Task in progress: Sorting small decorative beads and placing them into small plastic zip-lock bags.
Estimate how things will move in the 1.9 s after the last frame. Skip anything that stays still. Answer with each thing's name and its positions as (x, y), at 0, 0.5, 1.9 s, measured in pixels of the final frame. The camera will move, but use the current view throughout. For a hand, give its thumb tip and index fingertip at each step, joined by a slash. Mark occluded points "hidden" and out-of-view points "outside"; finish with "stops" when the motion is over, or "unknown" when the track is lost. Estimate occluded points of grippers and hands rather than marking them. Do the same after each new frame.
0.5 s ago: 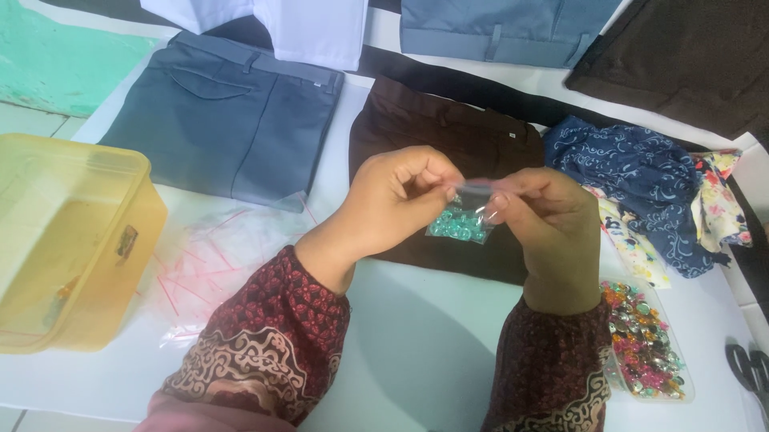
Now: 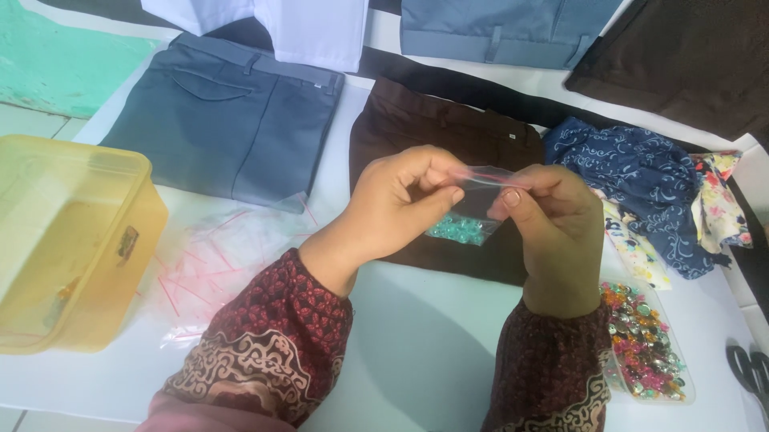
small zip-lock bag of turquoise beads: (466, 209) (463, 208) (433, 267)
left hand: (460, 192)/(469, 182) (456, 174)/(463, 171) (403, 255)/(408, 251)
right hand: (511, 189)/(502, 190) (515, 192)/(511, 189) (453, 256)/(447, 244)

